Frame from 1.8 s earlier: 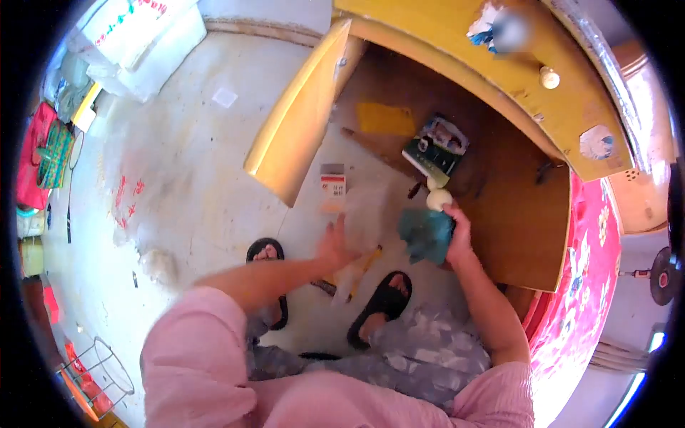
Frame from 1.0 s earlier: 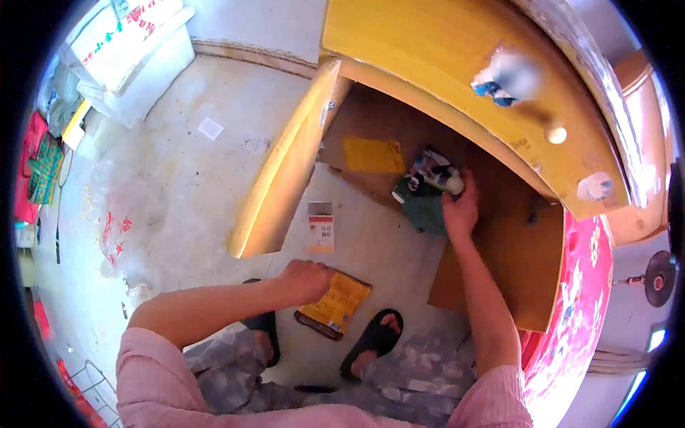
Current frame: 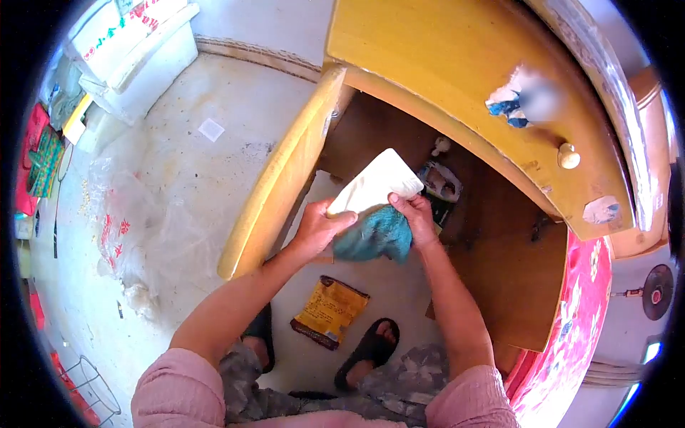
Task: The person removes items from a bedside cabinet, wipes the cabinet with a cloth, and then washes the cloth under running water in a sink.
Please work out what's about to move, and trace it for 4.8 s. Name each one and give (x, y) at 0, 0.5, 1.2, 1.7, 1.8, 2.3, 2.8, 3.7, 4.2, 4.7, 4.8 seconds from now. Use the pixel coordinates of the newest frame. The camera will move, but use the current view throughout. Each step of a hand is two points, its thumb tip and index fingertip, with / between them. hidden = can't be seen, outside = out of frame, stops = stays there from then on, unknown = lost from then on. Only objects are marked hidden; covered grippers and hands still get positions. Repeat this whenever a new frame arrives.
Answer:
teal cloth: (375, 236) (395, 266) (404, 152) (416, 135) hidden hidden hidden hidden hidden (409, 166) (398, 152)
yellow plastic scraper: (376, 185) (270, 304) (200, 289) stops
left hand: (353, 214)/(353, 203) (247, 302)/(255, 294) (340, 223)/(345, 195) (329, 179)/(326, 149) (326, 177)/(323, 149) (299, 192)/(297, 165) (314, 193)/(317, 170) (339, 174)/(337, 138) (328, 191)/(327, 157) (323, 186)/(324, 161) (322, 188)/(323, 163)
right hand: (393, 198)/(389, 192) (398, 233)/(389, 240) (387, 173)/(400, 146) (411, 141)/(419, 132) (419, 131)/(430, 125) (344, 105)/(351, 99) (340, 170)/(337, 167) (394, 116)/(402, 108) (343, 131)/(345, 123) (415, 150)/(417, 148) (406, 140)/(410, 136)

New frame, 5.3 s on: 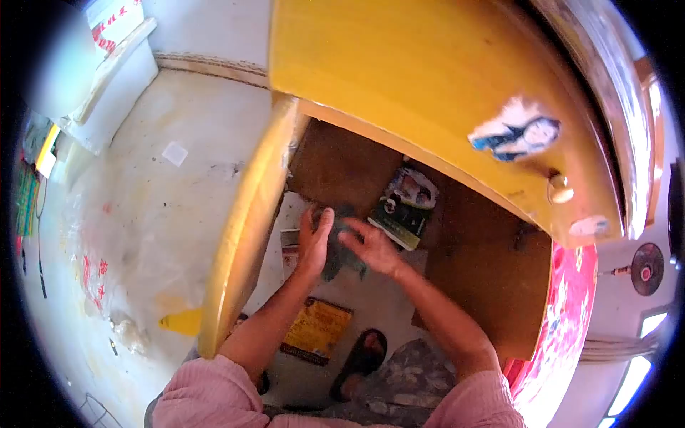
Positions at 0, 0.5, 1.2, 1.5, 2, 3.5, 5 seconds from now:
teal cloth: (345, 246) (353, 193) (370, 217) (380, 189) (374, 180) hidden (404, 194)
green printed box: (404, 207) (403, 206) (386, 292) (350, 288) (359, 285) (400, 259) (350, 258)
left hand: (327, 215)/(319, 205) (340, 181)/(343, 160) (384, 204)/(384, 205) (392, 168)/(385, 164) (386, 155)/(382, 146) (382, 143)/(380, 131) (402, 198)/(407, 188)
right hand: (339, 234)/(341, 230) (409, 218)/(431, 208) (396, 317)/(393, 309) (364, 313)/(372, 302) (383, 309)/(382, 295) (409, 291)/(414, 284) (373, 280)/(374, 268)

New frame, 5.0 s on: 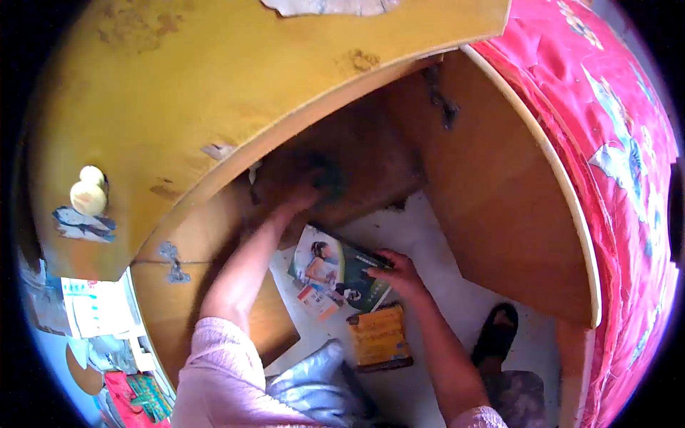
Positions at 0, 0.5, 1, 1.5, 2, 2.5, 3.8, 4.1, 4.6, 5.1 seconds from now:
teal cloth: (324, 177) (340, 133) (351, 158) (363, 185) (374, 212) hidden (346, 168) (342, 146) (397, 211) (307, 220)
green printed box: (340, 269) (333, 271) (363, 259) (359, 271) (342, 294) (349, 274) (356, 293) (364, 289) (377, 289) (392, 280)
left hand: (323, 182)/(324, 166) (347, 167)/(345, 152) (284, 156)/(279, 147) (334, 129)/(328, 121) (373, 169)/(379, 158) (295, 157)/(289, 148) (385, 172)/(391, 159) (361, 156)/(359, 140) (380, 192)/(387, 179) (291, 230)/(291, 213)
right hand: (369, 276)/(371, 259) (363, 270)/(365, 242) (380, 292)/(389, 269) (373, 303)/(380, 285) (361, 318)/(373, 294) (367, 301)/(376, 281) (385, 322)/(393, 303) (389, 317)/(395, 301) (403, 311)/(407, 292) (418, 299)/(418, 280)

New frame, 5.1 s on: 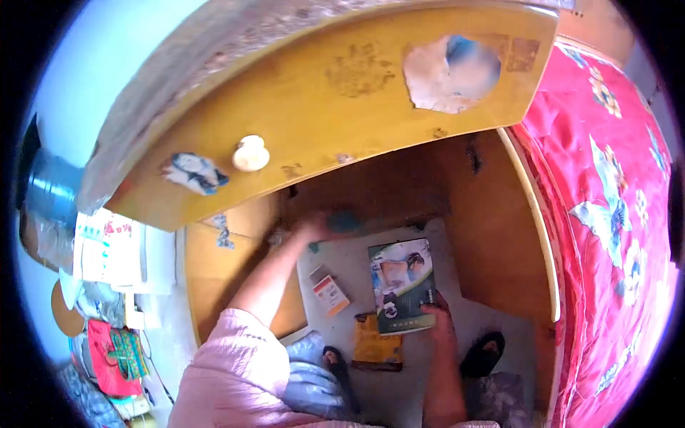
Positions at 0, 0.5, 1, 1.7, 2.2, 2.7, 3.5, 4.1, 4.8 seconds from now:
teal cloth: (342, 221) (336, 249) (349, 238) (324, 239) (311, 240) (301, 209) (402, 232) (386, 187) (405, 160)
green printed box: (402, 287) (386, 264) (376, 183) (376, 183) (376, 183) (376, 183) (370, 185) (306, 199) (306, 199)
left hand: (327, 227)/(329, 213) (315, 236)/(315, 227) (338, 270)/(330, 247) (284, 285)/(271, 268) (302, 316)/(300, 303) (320, 336)/(321, 328) (343, 325)/(347, 320) (340, 332)/(342, 327) (316, 390)/(319, 391)
right hand: (421, 308)/(424, 292) (407, 284)/(405, 275) (350, 249)/(350, 237) (321, 174)/(326, 164) (304, 226)/(309, 223) (307, 231)/(304, 223) (391, 209)/(413, 187) (405, 175)/(407, 159) (403, 157)/(400, 141)

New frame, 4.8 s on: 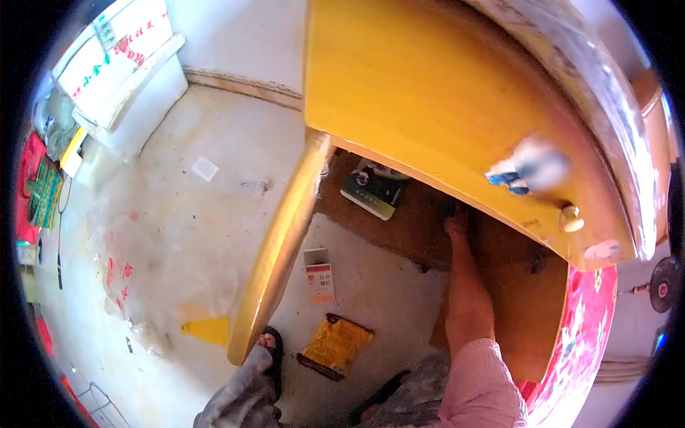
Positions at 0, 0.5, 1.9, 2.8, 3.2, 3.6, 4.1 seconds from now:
teal cloth: (448, 211) (419, 282) (389, 369) (419, 250) (349, 315) (346, 325) (361, 325)
yellow and brown packet: (335, 347) (335, 347) (355, 331) (426, 184) stops
small white and orange box: (319, 277) (319, 277) (342, 277) (452, 231) (455, 218) stops
left hand: (246, 367)/(247, 368) (250, 367)/(245, 363) (348, 299)/(339, 276) (276, 343)/(278, 341) (257, 413)/(257, 412) (263, 380)/(262, 375) (223, 357)/(224, 347)
right hand: (449, 208)/(456, 195) (416, 264)/(412, 262) (378, 350)/(378, 336) (438, 242)/(427, 239) (347, 284)/(339, 289) (332, 299)/(328, 303) (364, 303)/(359, 299)

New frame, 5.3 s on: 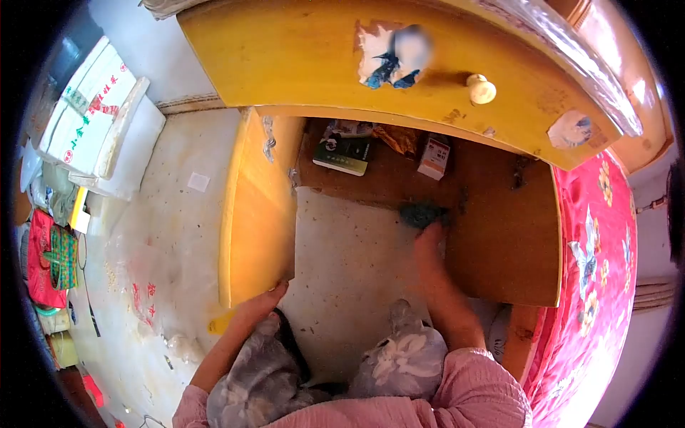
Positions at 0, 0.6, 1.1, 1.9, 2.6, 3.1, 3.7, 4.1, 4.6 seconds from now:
teal cloth: (422, 215) (341, 233) (450, 313) (397, 280) (407, 239) (369, 210) (489, 201) hidden hidden
yellow cabinet door with white sticker: (258, 212) (270, 208) (266, 213) (331, 162) stops
yellow cabinet door with pink sticker: (505, 238) (505, 238) (505, 235) (480, 207) (460, 170) stops
left hand: (284, 289)/(280, 277) (295, 294)/(286, 283) (266, 296)/(264, 279) (372, 191)/(367, 184) (309, 255)/(310, 239) (292, 279)/(294, 271) (475, 249)/(482, 241) (489, 218)/(494, 209) (501, 204)/(507, 188)
right hand: (412, 229)/(421, 219) (361, 223)/(347, 220) (463, 303)/(470, 294) (403, 254)/(421, 247) (446, 218)/(434, 210) (375, 205)/(369, 202) (506, 199)/(502, 189) (480, 184)/(482, 179) (497, 200)/(504, 191)

